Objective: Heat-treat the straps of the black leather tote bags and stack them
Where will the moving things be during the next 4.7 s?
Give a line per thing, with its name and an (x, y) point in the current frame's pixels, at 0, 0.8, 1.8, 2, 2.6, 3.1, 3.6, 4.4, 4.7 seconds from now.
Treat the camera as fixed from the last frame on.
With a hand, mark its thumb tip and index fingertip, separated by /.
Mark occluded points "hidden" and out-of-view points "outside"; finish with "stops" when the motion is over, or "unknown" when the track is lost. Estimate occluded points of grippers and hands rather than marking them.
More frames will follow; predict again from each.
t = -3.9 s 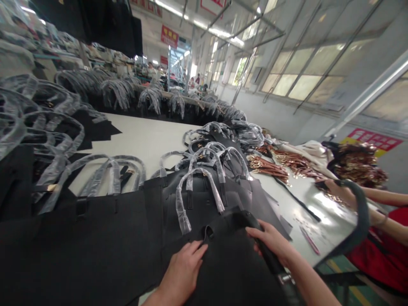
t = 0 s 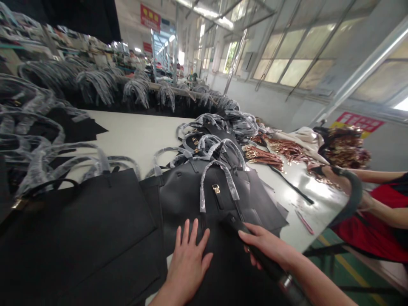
black handheld heat tool with hose: (250, 242) (221, 249) (194, 233) (236, 229) (248, 239) (252, 249) (244, 259) (254, 280) (249, 275)
black leather tote panel with wrapped handle: (220, 259) (215, 265) (218, 252) (216, 259) (220, 249) (225, 289) (226, 294) outside (229, 296)
left hand: (206, 253)/(210, 230) (209, 270)/(211, 271) (223, 278)/(219, 248) (220, 272)/(217, 248) (214, 194)/(215, 188) (209, 231)/(210, 236) (215, 235)/(216, 237) (228, 263)/(227, 250) (224, 262)/(226, 249)
right hand: (240, 233)/(237, 233) (212, 246)/(210, 236) (185, 230)/(185, 217) (224, 225)/(224, 211) (246, 246)/(250, 230) (245, 247)/(248, 229) (239, 259)/(231, 241) (258, 292)/(246, 261) (255, 286)/(244, 256)

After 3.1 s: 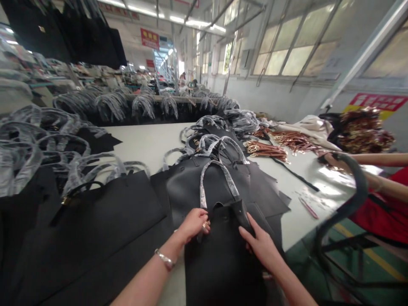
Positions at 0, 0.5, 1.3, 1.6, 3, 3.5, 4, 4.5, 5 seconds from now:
black handheld heat tool with hose: (249, 229) (237, 233) (246, 249) (242, 246) (311, 274) (300, 241) (304, 247) (274, 248) (275, 242)
black leather tote panel with wrapped handle: (223, 259) (224, 262) (225, 271) (228, 265) (210, 244) (206, 237) (222, 251) (243, 267) (242, 266)
left hand: (210, 216)/(211, 220) (213, 217)/(216, 221) (226, 239)/(226, 230) (224, 240)/(226, 230) (188, 209)/(186, 207) (189, 203)/(185, 198) (212, 170)/(216, 177) (223, 236)/(225, 222) (222, 236)/(225, 224)
right hand: (241, 227)/(246, 213) (231, 231)/(228, 221) (247, 255)/(241, 237) (245, 251)/(240, 233) (296, 255)/(292, 255) (290, 227)/(288, 226) (299, 240)/(295, 234) (267, 245)/(264, 235) (261, 231)/(260, 232)

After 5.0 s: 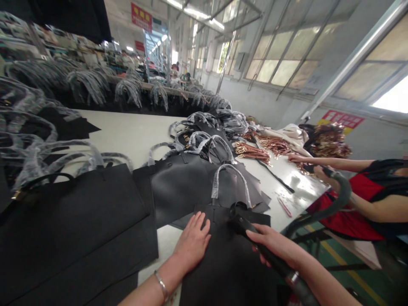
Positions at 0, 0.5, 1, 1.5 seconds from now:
black handheld heat tool with hose: (256, 239) (246, 241) (229, 232) (228, 242)
black leather tote panel with wrapped handle: (224, 263) (227, 265) (226, 266) (211, 267)
left hand: (206, 235)/(210, 222) (213, 254)/(213, 252) (212, 260)/(212, 255) (202, 264)/(205, 258)
right hand: (245, 229)/(243, 230) (236, 235)/(233, 229) (220, 224)/(219, 221) (222, 246)/(219, 227)

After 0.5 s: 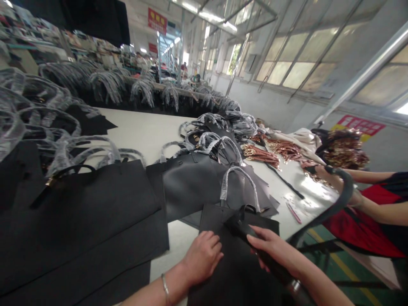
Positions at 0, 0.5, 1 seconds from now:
black handheld heat tool with hose: (255, 241) (238, 231) (236, 241)
black leather tote panel with wrapped handle: (235, 263) (234, 264) (220, 263)
left hand: (221, 251)/(221, 249) (220, 257)/(220, 252) (211, 259)/(213, 254)
right hand: (246, 234)/(242, 229) (230, 222)/(228, 220) (232, 243)/(228, 226)

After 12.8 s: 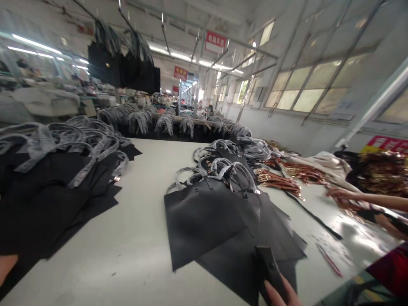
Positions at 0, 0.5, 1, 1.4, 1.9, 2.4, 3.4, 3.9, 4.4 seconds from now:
black handheld heat tool with hose: hidden (271, 274) (274, 272) (275, 280) (270, 271) (278, 249) (266, 257) (271, 259) (261, 264)
black leather tote panel with wrapped handle: (201, 221) (201, 221) (196, 227) (193, 236) (194, 233) (190, 259) (201, 283) (201, 285) (201, 288)

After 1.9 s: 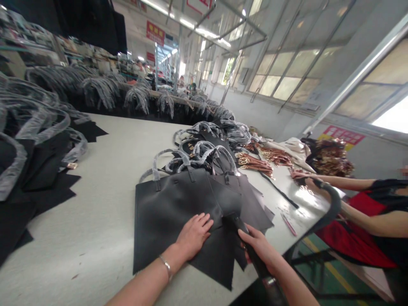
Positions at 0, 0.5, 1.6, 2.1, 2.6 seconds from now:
black handheld heat tool with hose: (247, 243) (254, 224) (244, 233) (248, 234) (240, 240)
black leather tote panel with wrapped handle: (175, 217) (172, 242) (184, 260) (183, 262) (183, 265)
left hand: (210, 234)/(214, 224) (211, 271)/(218, 254) (232, 289)/(243, 279) (223, 286)/(228, 254) (232, 287)/(231, 254)
right hand: (239, 228)/(238, 227) (247, 208)/(248, 214) (236, 220)/(236, 224) (234, 216)/(235, 222) (230, 228)/(226, 223)

